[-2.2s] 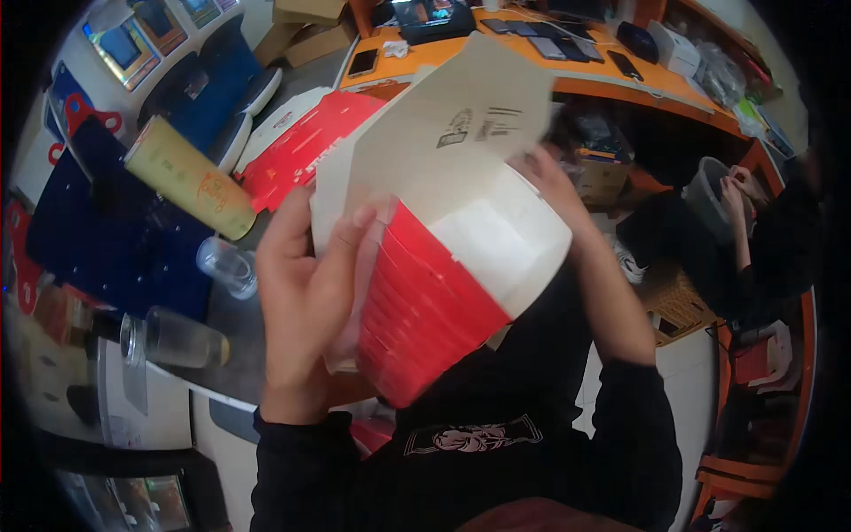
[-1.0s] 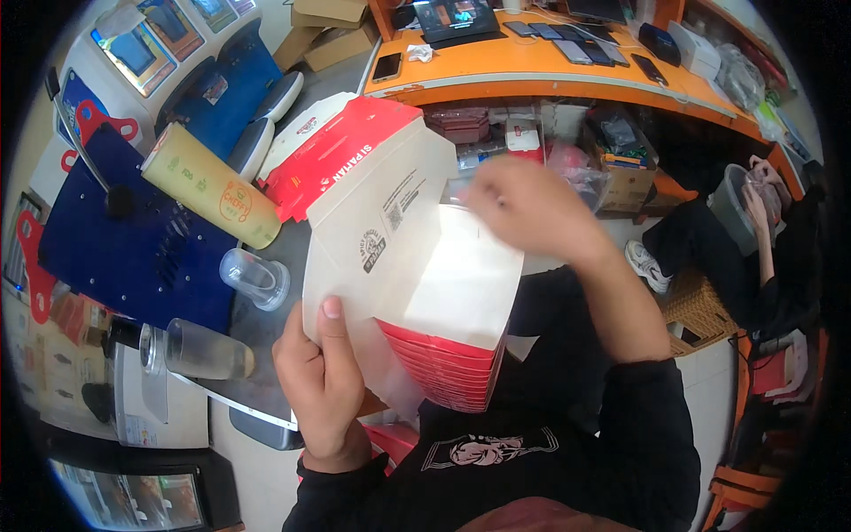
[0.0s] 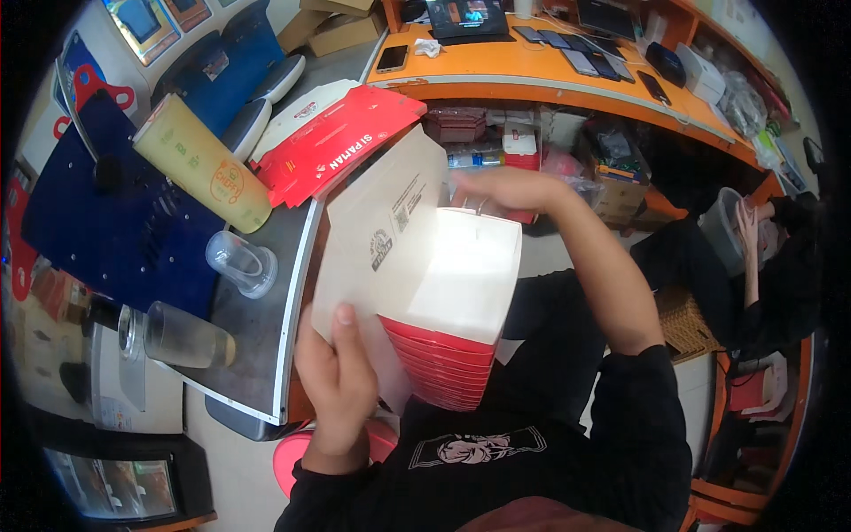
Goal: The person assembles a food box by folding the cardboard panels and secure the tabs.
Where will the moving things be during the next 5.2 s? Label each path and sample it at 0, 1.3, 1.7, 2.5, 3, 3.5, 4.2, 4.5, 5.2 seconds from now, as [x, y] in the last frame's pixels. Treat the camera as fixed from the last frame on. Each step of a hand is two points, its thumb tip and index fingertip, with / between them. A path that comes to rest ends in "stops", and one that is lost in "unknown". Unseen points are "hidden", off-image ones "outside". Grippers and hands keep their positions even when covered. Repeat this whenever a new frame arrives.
stack of nested red food boxes: [432, 303] [514, 340] [519, 341] [512, 339] [499, 335] [517, 328] stops
red and white cardboard food box: [332, 136] [332, 136] [332, 136] [332, 136] [332, 136] [353, 126] [340, 66] [312, 66] [464, 150]
left hand: [346, 308]/[349, 285] [358, 110]/[356, 83] [380, 131]/[372, 97] [384, 117]/[373, 76] [386, 102]/[375, 62] [383, 122]/[367, 97] [317, 82]/[314, 85] [285, 44]/[267, 58] [366, 211]/[337, 161]
right hand: [452, 193]/[457, 214] [602, 350]/[591, 340] [599, 359]/[596, 348] [599, 368]/[591, 359] [581, 381]/[569, 385] [608, 395]/[586, 413] [645, 394]/[646, 411] [657, 263]/[664, 254] [541, 242]/[562, 208]

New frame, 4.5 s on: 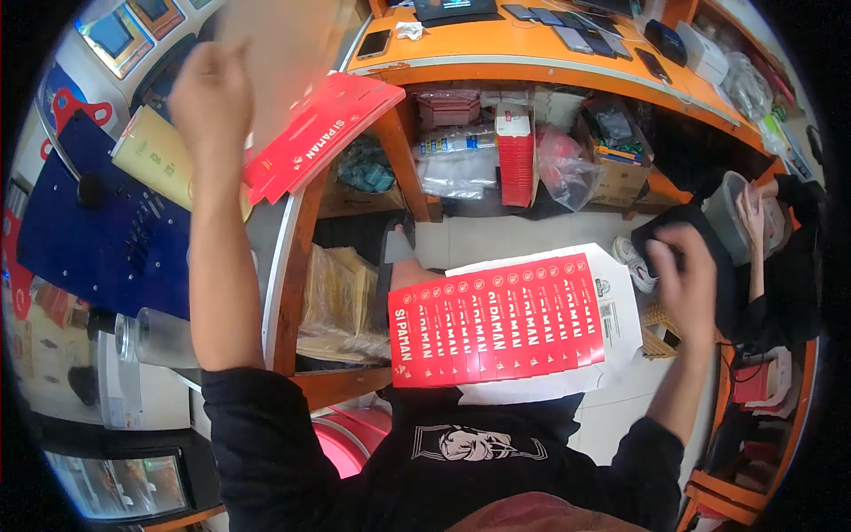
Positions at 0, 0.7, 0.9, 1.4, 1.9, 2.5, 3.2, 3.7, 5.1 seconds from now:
red and white cardboard food box: [286, 60] [445, 135] [504, 200] [467, 229] [464, 278] [483, 270] [520, 292] [509, 291] [511, 261]
left hand: [245, 45]/[231, 59] [326, 210]/[304, 157] [411, 228]/[421, 172] [428, 262]/[429, 218] [354, 216]/[377, 205] [319, 285]/[367, 213] [515, 365]/[543, 356] [531, 376]/[559, 349] [470, 384]/[502, 350]
right hand: [657, 257]/[665, 247] [512, 239]/[535, 201] [567, 228]/[603, 187] [520, 267]/[511, 214] [487, 312]/[542, 238] [588, 254]/[545, 205] [573, 331]/[611, 231] [582, 356]/[561, 339] [517, 296]/[521, 170]

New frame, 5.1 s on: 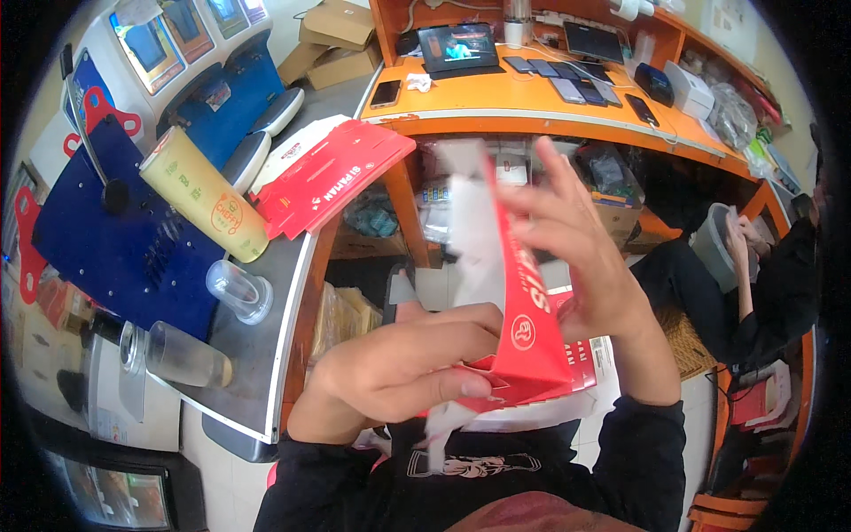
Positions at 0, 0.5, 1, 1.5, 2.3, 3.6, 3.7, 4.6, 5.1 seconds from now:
red and white cardboard food box: [508, 293] [467, 322] [481, 322] [398, 242] [479, 279] [507, 301] [509, 304] [511, 337] [520, 325]
left hand: [479, 391]/[504, 363] [462, 375]/[483, 323] [448, 369]/[458, 338] [356, 198]/[374, 164] [476, 318]/[471, 250] [505, 365]/[524, 338] [510, 366]/[526, 342] [517, 328]/[521, 336] [516, 354]/[534, 347]
right hand: [513, 324]/[517, 218] [492, 326]/[468, 287] [501, 285]/[486, 232] [430, 358]/[431, 333] [503, 341]/[518, 275] [546, 306]/[561, 267] [546, 324]/[560, 280] [541, 358]/[537, 324] [552, 335]/[554, 302]

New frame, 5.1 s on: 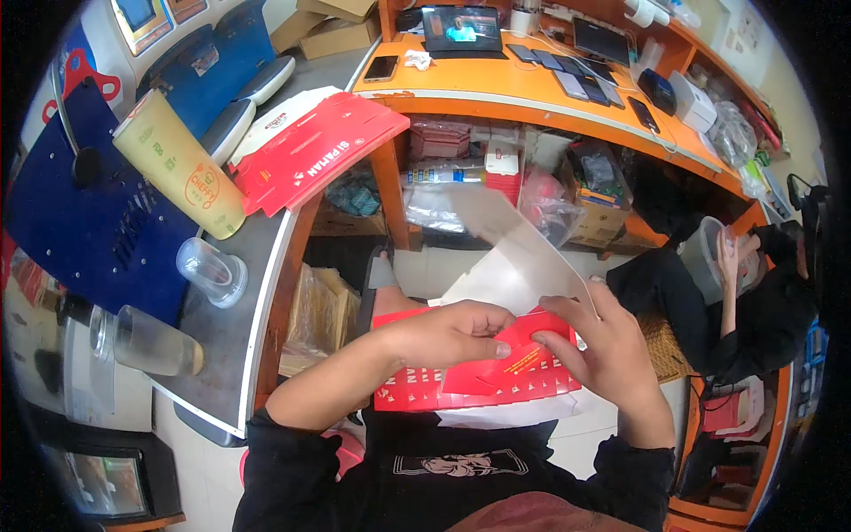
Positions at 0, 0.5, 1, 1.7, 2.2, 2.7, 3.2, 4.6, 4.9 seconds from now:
stack of nested red food boxes: [459, 388] [459, 388] [459, 388] [459, 388] [459, 388] [459, 388] [459, 388] [459, 388] [505, 344]
red and white cardboard food box: [512, 326] [498, 342] [491, 347] [448, 295] [446, 276] [472, 294] [482, 341] [659, 315] [627, 332]
left hand: [505, 355]/[522, 348] [504, 375]/[526, 354] [506, 400]/[522, 389] [432, 273]/[443, 247] [432, 256]/[439, 237] [465, 304]/[460, 264] [455, 327]/[483, 288] [552, 284]/[543, 247] [569, 304]/[557, 299]
right hand: [546, 339]/[551, 306] [535, 364]/[507, 332] [533, 372]/[512, 338] [466, 377]/[477, 349] [493, 354]/[503, 349] [484, 353]/[486, 321] [483, 389]/[473, 321] [626, 337]/[620, 327] [618, 361]/[622, 355]

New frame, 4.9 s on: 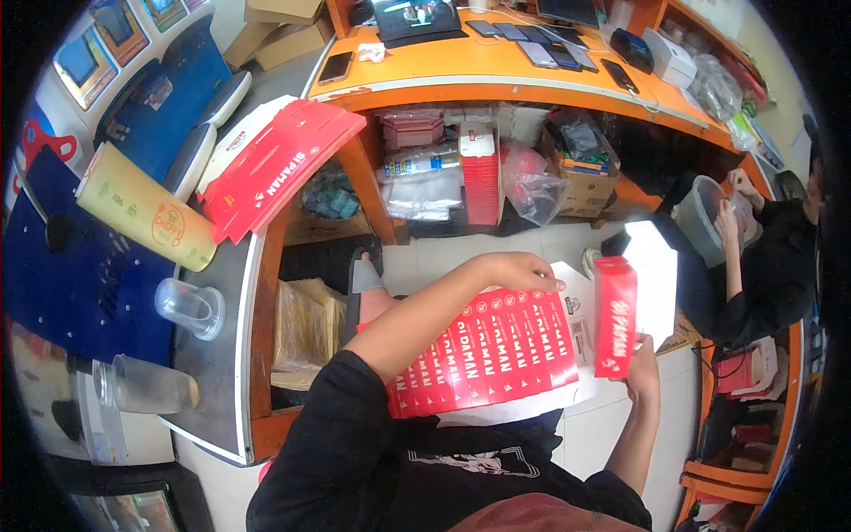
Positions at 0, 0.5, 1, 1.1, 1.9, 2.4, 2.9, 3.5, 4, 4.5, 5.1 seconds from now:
stack of nested red food boxes: [485, 350] [481, 363] stops
red and white cardboard food box: [628, 309] [587, 353] [585, 352] [585, 353] [579, 374] [590, 360] [588, 347] [575, 358] [571, 361] stops
left hand: [561, 288]/[549, 282] [555, 313]/[545, 312] [556, 323]/[544, 318] [557, 319]/[545, 316] [556, 310]/[550, 312] [555, 308]/[554, 312] [552, 310]/[547, 314] [557, 314]/[546, 315] [553, 306]/[549, 310] [549, 310]/[551, 310] [564, 300]/[555, 318]
right hand: [621, 340]/[624, 332] [589, 399]/[575, 401] [587, 396]/[569, 395] [587, 397]/[570, 395] [567, 331]/[566, 304] [595, 368]/[587, 360] [582, 350]/[578, 334] [581, 333]/[614, 295] [565, 318]/[563, 311] [560, 319]/[560, 302] [566, 320]/[563, 312]

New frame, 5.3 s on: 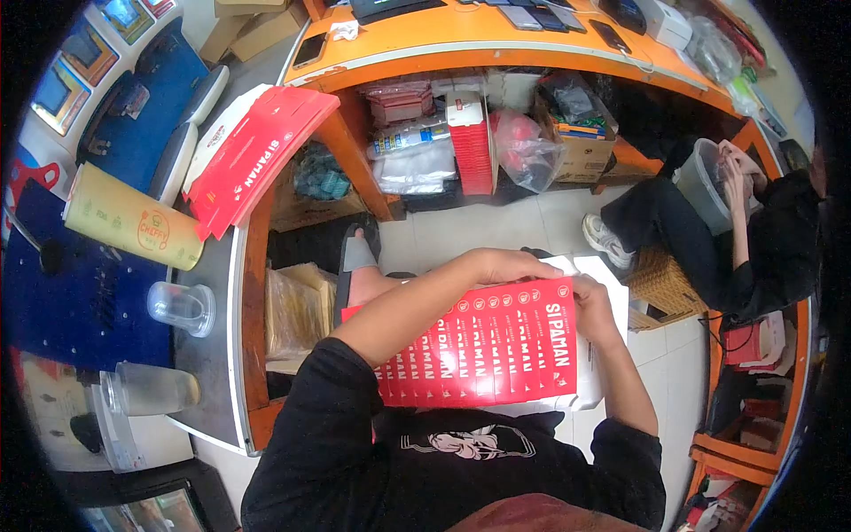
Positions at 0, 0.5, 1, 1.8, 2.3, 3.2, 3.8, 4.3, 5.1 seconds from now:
stack of nested red food boxes: [472, 348] [475, 352] [476, 352] [462, 342] [470, 340] [456, 355] [462, 346] [469, 344] [473, 343]
red and white cardboard food box: [561, 335] [567, 344] [566, 343] [564, 343] [554, 337] [549, 353] [553, 346] [560, 344] [593, 334]
left hand: [559, 271]/[555, 290] [567, 284]/[546, 293] [555, 286]/[545, 291] [525, 413]/[556, 377] [535, 396]/[562, 353] [532, 317]/[536, 296] [502, 265]/[488, 259] [485, 284]/[479, 268] [441, 315]/[437, 293]
right hand: [561, 293]/[557, 284] [558, 306]/[559, 297] [548, 311]/[554, 302] [558, 404]/[552, 382] [546, 400]/[538, 383] [581, 283]/[538, 277] [598, 316]/[615, 300] [589, 356]/[590, 339] [614, 336]/[617, 305]

